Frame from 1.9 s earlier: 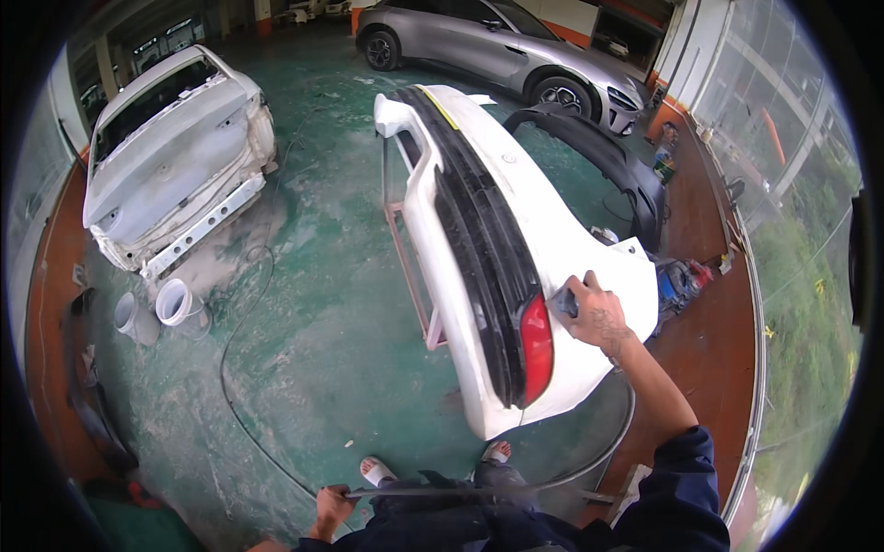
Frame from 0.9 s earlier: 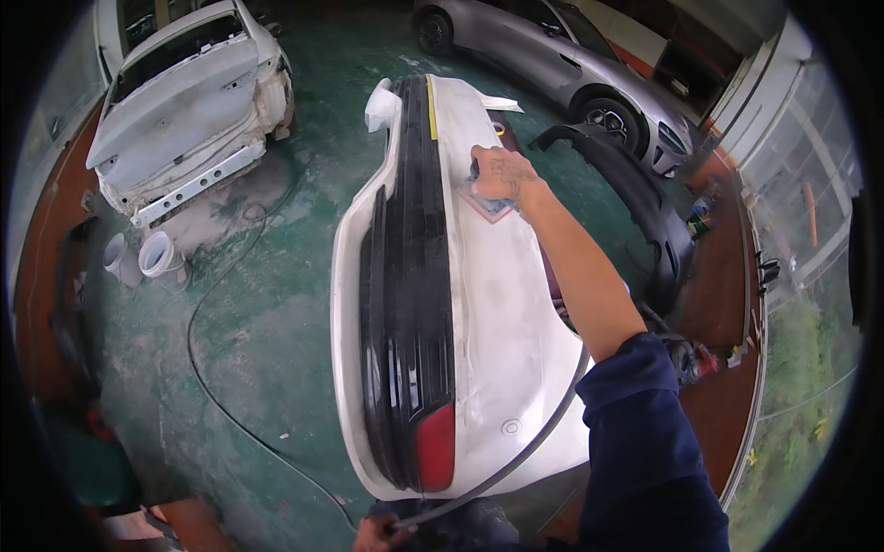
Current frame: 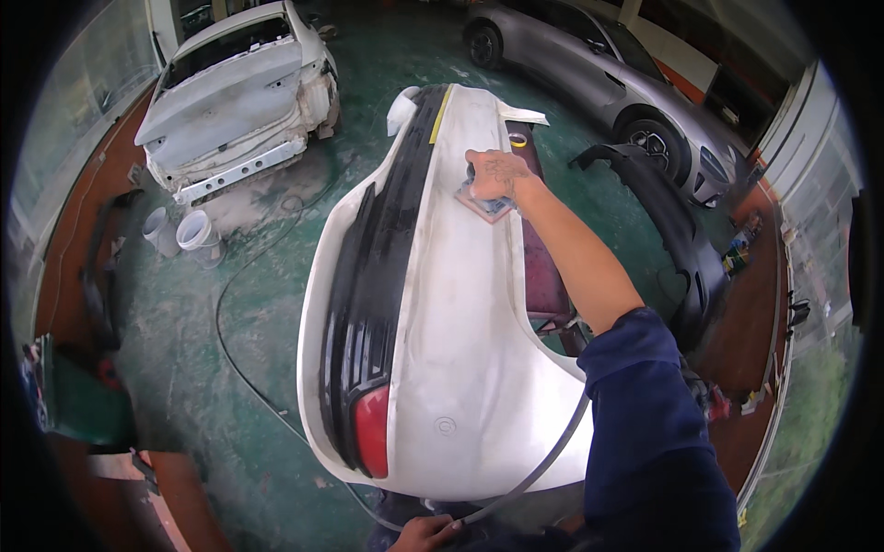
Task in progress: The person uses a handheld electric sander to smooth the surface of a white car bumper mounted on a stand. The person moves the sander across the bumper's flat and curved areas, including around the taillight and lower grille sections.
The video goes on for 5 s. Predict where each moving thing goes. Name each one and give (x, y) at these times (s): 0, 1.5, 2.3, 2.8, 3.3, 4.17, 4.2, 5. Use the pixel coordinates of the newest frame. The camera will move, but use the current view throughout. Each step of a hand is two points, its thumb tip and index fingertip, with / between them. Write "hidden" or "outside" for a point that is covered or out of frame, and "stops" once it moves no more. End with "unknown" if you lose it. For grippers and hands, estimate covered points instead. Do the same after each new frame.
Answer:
blue handheld sander: (481, 195) (468, 189) (439, 270) (428, 346) (486, 202) (500, 274) (503, 262) (485, 383)
gray sander hose: (546, 462) (546, 379) (587, 438) (600, 449) (518, 398) (554, 435) (553, 425) (532, 530)
left hand: (466, 535)/(460, 540) (462, 498)/(454, 499) (468, 522)/(457, 517) (478, 522)/(465, 519) (443, 510)/(433, 490) (382, 369)/(357, 344) (384, 366)/(359, 340) (377, 361)/(357, 335)
right hand: (472, 190)/(474, 167) (460, 182)/(465, 163) (444, 274)/(443, 240) (442, 372)/(424, 332) (476, 190)/(494, 168) (494, 281)/(518, 253) (495, 262)/(519, 236) (477, 399)/(504, 368)

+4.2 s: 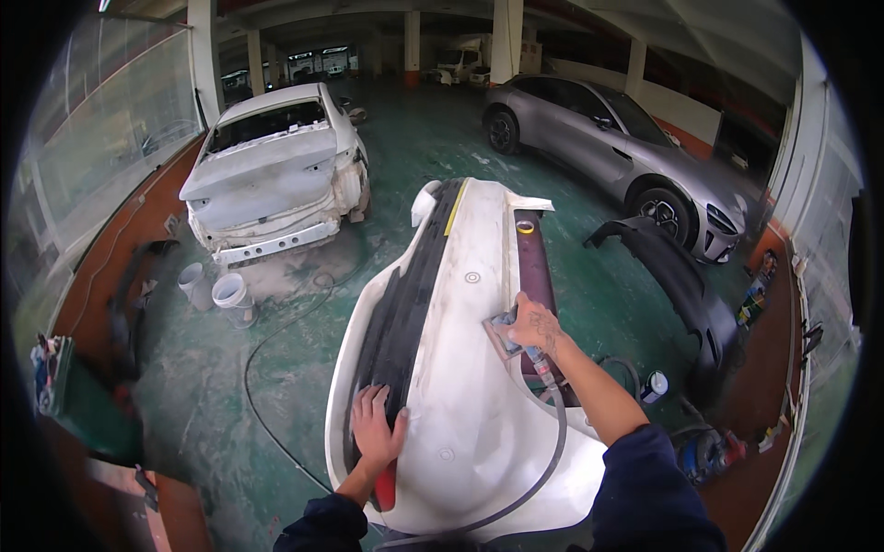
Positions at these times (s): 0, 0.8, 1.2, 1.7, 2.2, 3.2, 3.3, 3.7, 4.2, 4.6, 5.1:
blue handheld sander: (507, 331) (486, 424) (494, 485) (506, 399) (522, 474) (517, 408) (505, 388) (501, 440) (587, 443) (554, 469) (573, 488)
gray sander hose: (551, 469) outside outside outside outside (550, 548) (535, 535) outside outside outside outside
left hand: (404, 411)/(385, 388) (399, 406)/(383, 383) (403, 405)/(389, 383) (398, 405)/(385, 383) (397, 404)/(385, 383) (397, 403)/(385, 381) (395, 404)/(384, 382) (393, 402)/(381, 380) (383, 396)/(373, 375) (376, 394)/(367, 374) (373, 392)/(363, 373)
right hand: (500, 331)/(521, 310) (478, 437)/(502, 413) (487, 499)/(512, 482) (505, 405)/(530, 387) (514, 488)/(539, 469) (516, 415)/(535, 388) (503, 393)/(524, 369) (498, 454)/(521, 431) (574, 457)/(601, 443) (542, 487)/(564, 474) (562, 501)/(587, 492)

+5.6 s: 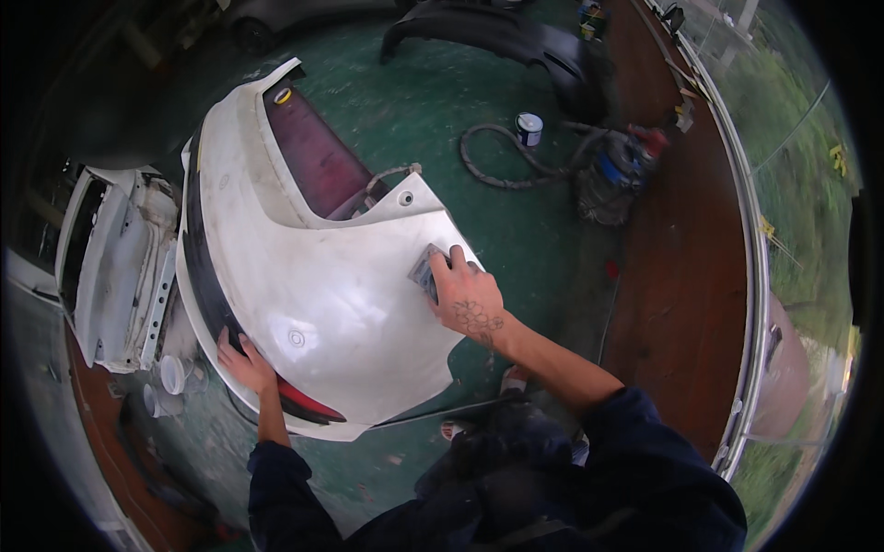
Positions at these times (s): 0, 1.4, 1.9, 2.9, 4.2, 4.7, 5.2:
blue handheld sander: (428, 272) (424, 345) (423, 359) (477, 315) (467, 321) (429, 372) (431, 357)
gray sander hose: hidden (511, 431) (499, 432) (507, 423) (503, 439) (467, 464) (467, 459)
left hand: (240, 336)/(225, 329) (219, 338)/(202, 319) (212, 331)/(194, 314) (206, 327)/(186, 309) (210, 320)/(193, 301) stops
right hand: (436, 298)/(440, 266) (414, 361)/(436, 347) (410, 371)/(437, 360) (481, 309)/(494, 314) (458, 326)/(481, 326) (425, 374)/(441, 378) (428, 355)/(445, 363)

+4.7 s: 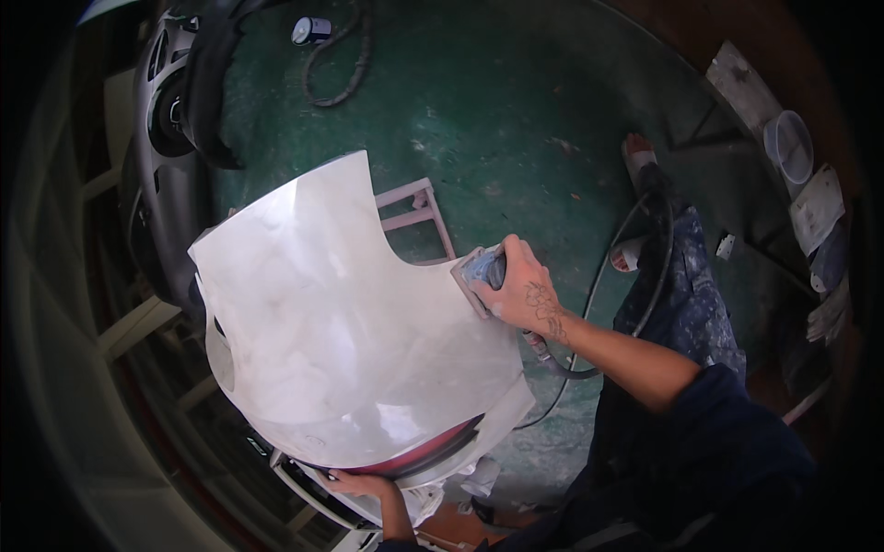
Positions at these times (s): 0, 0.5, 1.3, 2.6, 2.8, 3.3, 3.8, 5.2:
blue handheld sander: (482, 275) (448, 270) (373, 252) (502, 285) (521, 321) (513, 292) (502, 252) (421, 392)
gray sander hose: (655, 297) (642, 300) (630, 271) (652, 295) (654, 325) (665, 326) (661, 317) (618, 355)
right hand: (479, 283)/(504, 257) (441, 275)/(474, 249) (378, 279)/(392, 228) (500, 289)/(522, 270) (518, 327)/(538, 307) (510, 291)/(533, 275) (500, 253)/(523, 238) (435, 418)/(426, 398)

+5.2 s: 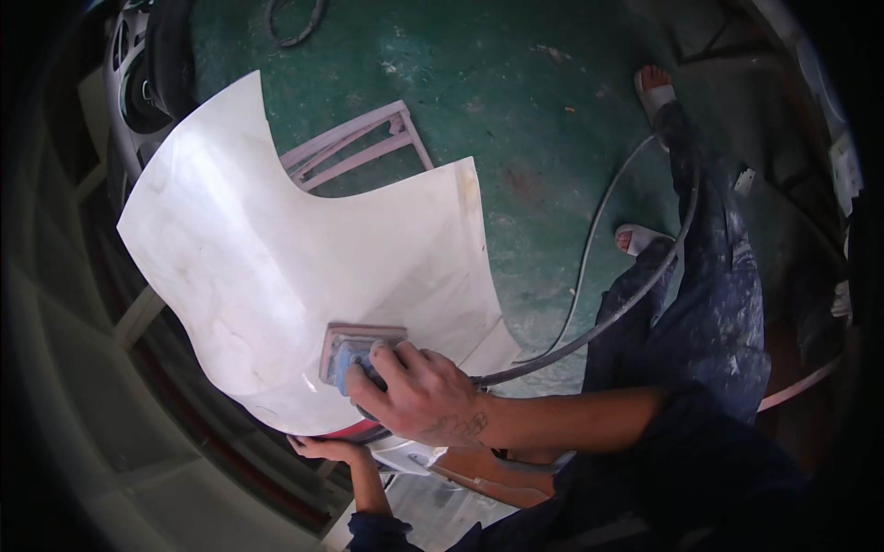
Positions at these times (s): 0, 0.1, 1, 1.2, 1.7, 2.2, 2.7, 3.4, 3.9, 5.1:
blue handheld sander: (358, 359) (389, 318) (484, 247) (478, 196) (493, 245) (479, 165) (488, 206) (517, 242) (519, 228) (523, 216)
gray sander hose: (622, 312) (636, 297) (664, 302) (593, 338) (662, 310) (597, 305) (686, 259) (688, 294) (694, 299) (695, 285)
left hand: (295, 436)/(288, 429) (293, 437)/(286, 429) (289, 435)/(283, 429) (289, 438)/(282, 431) (293, 439)/(284, 431) (290, 431)/(282, 423) (276, 434)/(268, 434) stops
right hand: (380, 389)/(362, 367) (396, 355)/(401, 317) (477, 262)/(503, 228) (477, 200)/(502, 174) (489, 251)/(512, 222) (477, 168)/(499, 142) (486, 214)/(506, 183) (510, 253)/(537, 219) (514, 237)/(548, 205) (522, 226)/(546, 195)

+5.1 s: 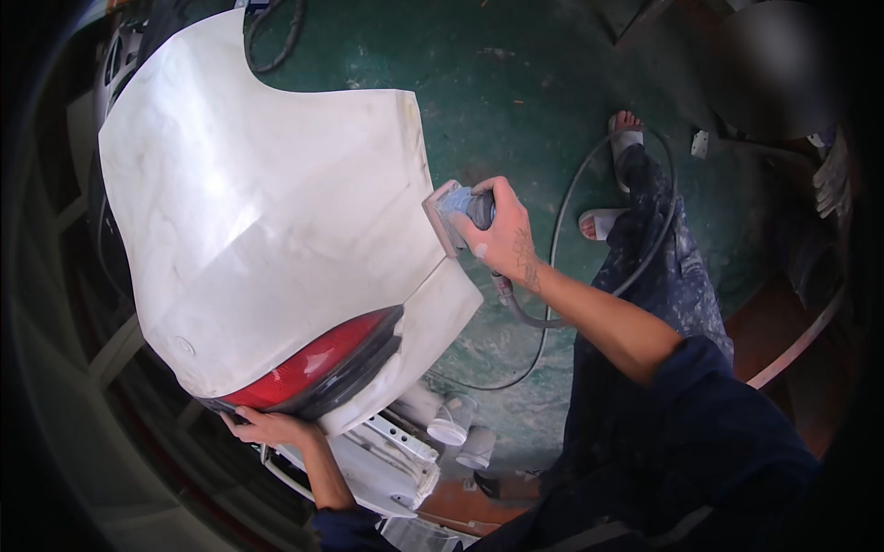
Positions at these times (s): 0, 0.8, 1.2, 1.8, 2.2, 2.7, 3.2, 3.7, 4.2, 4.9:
blue handheld sander: (457, 211) (370, 285) (410, 298) (376, 312) (233, 388) (237, 387) (239, 376) (233, 374) (237, 370) (212, 370)
gray sander hose: (638, 269) (621, 284) (608, 267) (573, 261) (386, 355) hidden hidden hidden (259, 436) (204, 380)
right hand: (455, 219)/(479, 192) (383, 319)/(391, 277) (426, 326)/(420, 297) (401, 338)/(381, 310) (251, 387)/(229, 376) (250, 389)/(217, 365) (252, 382)/(217, 358) (247, 381)/(212, 358) (252, 379)/(215, 354) (212, 377)/(188, 353)

